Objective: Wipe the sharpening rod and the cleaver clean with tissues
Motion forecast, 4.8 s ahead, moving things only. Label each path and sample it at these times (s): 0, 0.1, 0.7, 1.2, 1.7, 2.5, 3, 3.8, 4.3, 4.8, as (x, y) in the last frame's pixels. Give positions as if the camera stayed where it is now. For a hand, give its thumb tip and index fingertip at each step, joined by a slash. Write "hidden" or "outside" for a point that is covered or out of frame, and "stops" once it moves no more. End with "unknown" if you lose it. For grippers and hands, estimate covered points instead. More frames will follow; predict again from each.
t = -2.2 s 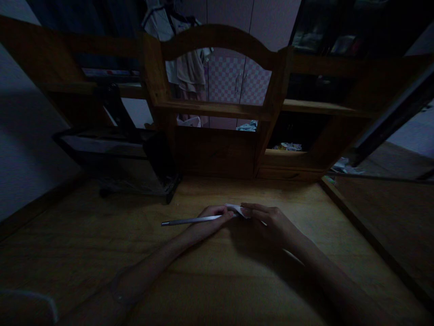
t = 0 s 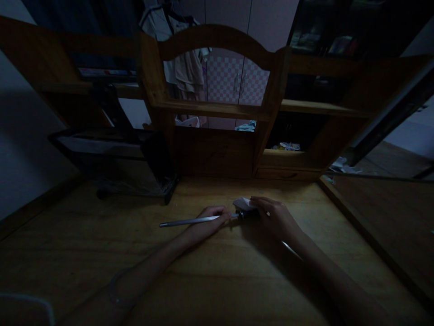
white tissue: (244, 204) (243, 203) (242, 207) (237, 211) (240, 207) (238, 204) (240, 207) (237, 204) (238, 211) (245, 206)
right hand: (260, 207)/(249, 203) (260, 207)/(248, 201) (258, 211)/(246, 207) (253, 219)/(238, 212) (257, 211)/(245, 207) (254, 219)/(239, 211) (255, 220)/(241, 216) (257, 214)/(243, 208) (253, 219)/(240, 216) (261, 210)/(249, 210)

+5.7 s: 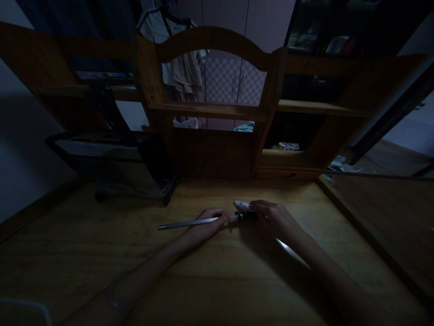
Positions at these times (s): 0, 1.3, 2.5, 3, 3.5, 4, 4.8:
white tissue: (243, 206) (248, 197) (236, 208) (240, 204) stops
right hand: (259, 211)/(247, 208) (262, 200)/(254, 186) (254, 216)/(239, 207) (255, 216)/(241, 206) (254, 208)/(245, 197) (251, 216)/(239, 211) (250, 221)/(237, 212)

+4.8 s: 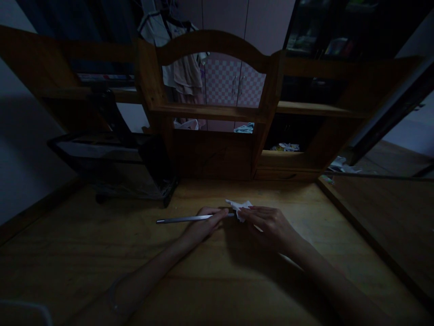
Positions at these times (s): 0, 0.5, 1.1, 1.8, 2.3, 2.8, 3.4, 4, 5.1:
white tissue: (239, 207) (239, 203) (235, 207) (241, 206) (239, 202) (240, 205) (242, 204) (240, 204) (252, 212)
left hand: (228, 208)/(219, 226) (228, 210)/(224, 223) (234, 220)/(222, 225) (226, 207)/(217, 225) (232, 214)/(220, 224) (233, 218)/(222, 226) (229, 210)/(218, 229) (226, 208)/(216, 231) (223, 207)/(215, 228)
right hand: (251, 222)/(237, 214) (258, 215)/(245, 206) (252, 217)/(239, 209) (253, 221)/(240, 212) (255, 213)/(244, 204) (252, 218)/(240, 208) (252, 219)/(240, 210) (251, 218)/(239, 202) (262, 209)/(253, 200)

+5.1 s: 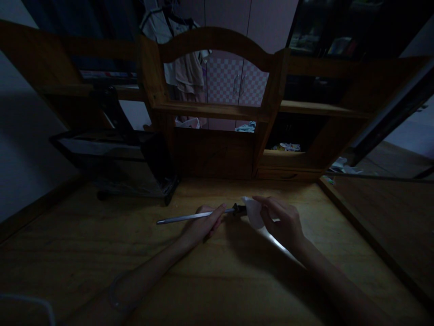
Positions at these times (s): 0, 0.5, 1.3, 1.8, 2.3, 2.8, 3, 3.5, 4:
steel sharpening rod with black handle: (208, 214) (215, 229) (211, 220) (208, 211) (210, 211) (210, 211) (210, 211) (210, 219) (214, 227)
white tissue: (253, 211) (248, 196) (240, 203) (241, 205) (241, 203) (241, 204) (241, 203) (241, 204) (238, 210)
left hand: (224, 205)/(216, 227) (235, 222)/(225, 236) (231, 210)/(227, 224) (222, 204)/(216, 223) (228, 207)/(220, 220) (225, 204)/(219, 220) (226, 204)/(219, 220) (231, 212)/(224, 225) (236, 221)/(227, 229)
right hand: (264, 208)/(254, 199) (264, 205)/(254, 192) (253, 218)/(240, 207) (252, 219)/(239, 210) (249, 217)/(238, 205) (251, 217)/(239, 206) stops

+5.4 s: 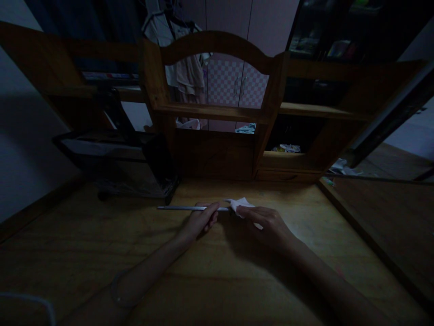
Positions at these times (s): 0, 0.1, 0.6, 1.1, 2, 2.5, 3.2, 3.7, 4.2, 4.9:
white tissue: (241, 205) (240, 210) (231, 210) (239, 212) (238, 212) (240, 208) (237, 213) (242, 207) (235, 214) (231, 212)
right hand: (251, 221)/(237, 212) (252, 222)/(239, 214) (249, 220)/(236, 208) (252, 225)/(237, 217) (253, 222)/(239, 214) (255, 216)/(245, 210) (253, 222)/(240, 216) (258, 211)/(247, 202) (252, 220)/(240, 217) (250, 225)/(235, 217)

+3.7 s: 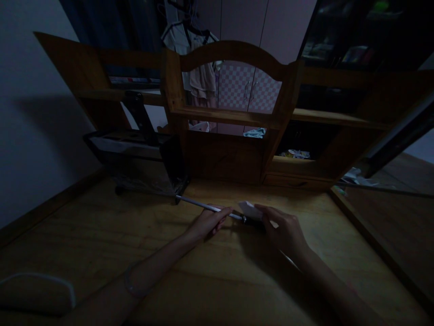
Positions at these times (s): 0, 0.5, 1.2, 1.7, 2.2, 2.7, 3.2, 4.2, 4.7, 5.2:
white tissue: (250, 210) (243, 216) (239, 215) (240, 215) (246, 210) (244, 217) (243, 212) (249, 214) (241, 215) (252, 209)
left hand: (231, 206)/(223, 221) (231, 207)/(229, 219) (231, 207)/(230, 219) (232, 207)/(231, 219) (232, 208)/(229, 219) (232, 207)/(229, 220) (232, 207)/(230, 219) (232, 208)/(225, 222) (232, 208)/(232, 219) (232, 208)/(226, 221)
right hand: (266, 215)/(255, 205) (260, 224)/(248, 220) (257, 229)/(243, 220) (258, 226)/(245, 218) (263, 220)/(251, 210) (262, 223)/(251, 221) (262, 224)/(250, 214) (263, 219)/(253, 217) (260, 223)/(246, 216) (266, 215)/(255, 205)

